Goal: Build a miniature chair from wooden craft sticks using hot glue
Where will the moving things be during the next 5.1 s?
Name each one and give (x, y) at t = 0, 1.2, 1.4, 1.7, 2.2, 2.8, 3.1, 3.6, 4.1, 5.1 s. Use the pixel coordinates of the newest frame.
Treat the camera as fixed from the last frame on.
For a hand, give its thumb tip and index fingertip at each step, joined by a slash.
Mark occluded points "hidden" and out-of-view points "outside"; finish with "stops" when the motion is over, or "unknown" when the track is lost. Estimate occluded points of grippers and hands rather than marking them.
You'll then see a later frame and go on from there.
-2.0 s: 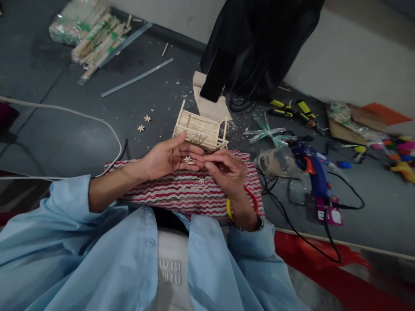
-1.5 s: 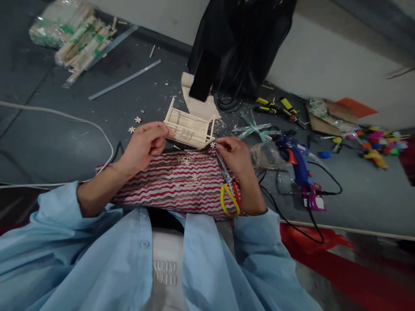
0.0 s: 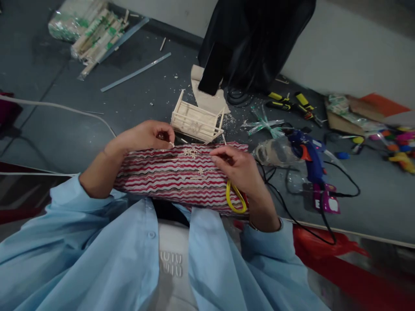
left hand: (173, 147)/(171, 144) (189, 146)/(190, 143) (192, 148)/(193, 143) (196, 152)/(197, 147) (193, 148)/(195, 139) (187, 143)/(188, 138) (183, 155)/(191, 154) (180, 152)/(183, 153) (169, 151)/(174, 152) (192, 154)/(194, 143)
right hand: (213, 156)/(208, 156) (205, 148)/(201, 148) (206, 144)/(199, 148) (197, 150)/(197, 152) (208, 153)/(207, 151) (197, 151)/(199, 150) (193, 154)/(187, 149) (195, 153)/(196, 152) (190, 159)/(190, 159) (194, 152)/(192, 153)

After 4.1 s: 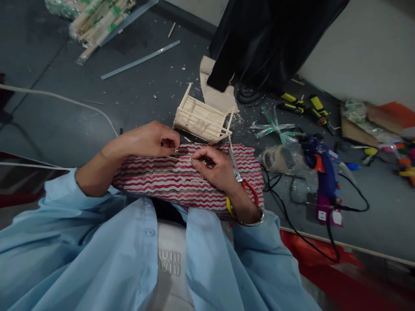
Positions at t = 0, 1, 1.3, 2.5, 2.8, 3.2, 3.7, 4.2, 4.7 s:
miniature wooden stick chair: (204, 118) (204, 118) (204, 118) (214, 132) (214, 130) (213, 129) stops
small wooden flower cutout: hidden (194, 151) (198, 150) (226, 122) (211, 121) (209, 122) (207, 120) stops
left hand: (170, 149)/(175, 151) (195, 155)/(198, 143) (187, 136)/(180, 137) (205, 113)/(203, 112) (208, 117)/(202, 118) (210, 113)/(200, 121) (203, 113)/(206, 108) (206, 116)/(202, 106) (207, 117)/(199, 99)
right hand: (192, 159)/(193, 160) (197, 152)/(195, 153) (201, 151)/(199, 153) (235, 122)/(230, 120) (219, 122)/(215, 122) (216, 125)/(213, 125) (213, 122)/(211, 123) (210, 124)/(206, 123) (212, 124)/(207, 121)

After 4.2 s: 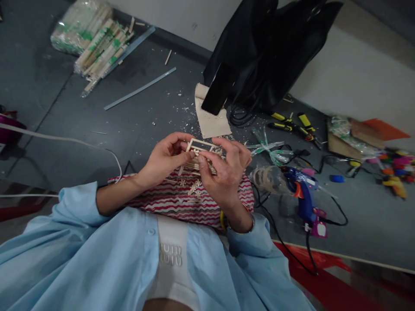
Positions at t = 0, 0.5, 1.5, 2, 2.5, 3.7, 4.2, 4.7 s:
small wooden flower cutout: (196, 154) (197, 153) (196, 151) (195, 151) (197, 152) (195, 152) (195, 154) (216, 155)
right hand: (202, 156)/(198, 154) (203, 156)/(199, 153) (202, 154)/(200, 152) (201, 152)/(199, 152) (203, 153)/(199, 151) (202, 153)/(199, 153) (200, 153)/(196, 152) (223, 150)/(219, 149)

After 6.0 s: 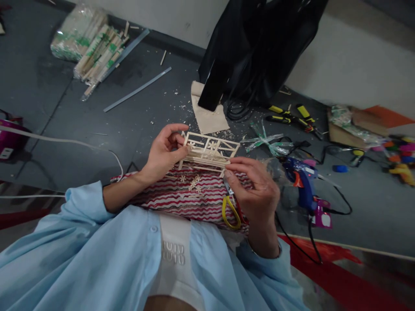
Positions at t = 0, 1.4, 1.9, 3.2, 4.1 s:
right hand: (227, 170)/(224, 167) (197, 144)/(196, 148) (200, 147)/(198, 149) (198, 144)/(197, 146) (199, 147)/(198, 147)

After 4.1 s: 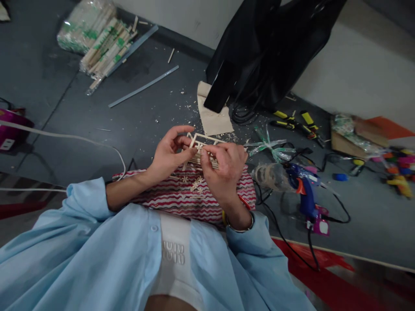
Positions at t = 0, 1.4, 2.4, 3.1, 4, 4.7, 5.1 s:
small wooden flower cutout: hidden hidden hidden hidden hidden (208, 142) (200, 141)
left hand: (199, 150)/(192, 130) (201, 152)/(194, 131) (195, 150)/(193, 139) (200, 127)/(195, 124) (197, 135)/(195, 126) (196, 137)/(198, 129) (195, 141)/(197, 131)
right hand: (205, 149)/(203, 149) (208, 148)/(206, 145) (229, 162)/(225, 164) (208, 193)/(206, 195) (207, 182)/(202, 181) (214, 146)/(208, 142) (205, 143)/(201, 141)

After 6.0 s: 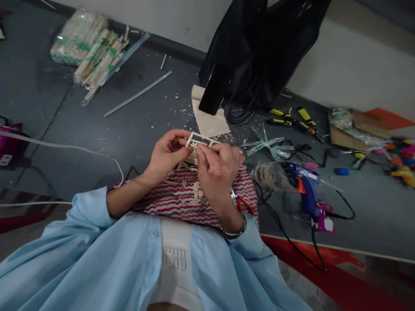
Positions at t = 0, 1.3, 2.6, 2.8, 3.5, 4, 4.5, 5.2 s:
miniature wooden stick chair: (201, 153) (209, 157) (210, 156) (210, 156) (209, 160) (209, 159) (210, 160) (206, 156)
right hand: (198, 148)/(194, 145) (225, 161)/(221, 155) (206, 164)/(202, 159) (212, 171)/(207, 165) (240, 183)/(236, 177) (246, 197)/(243, 193) (238, 193)/(237, 191) (209, 155)/(204, 151)

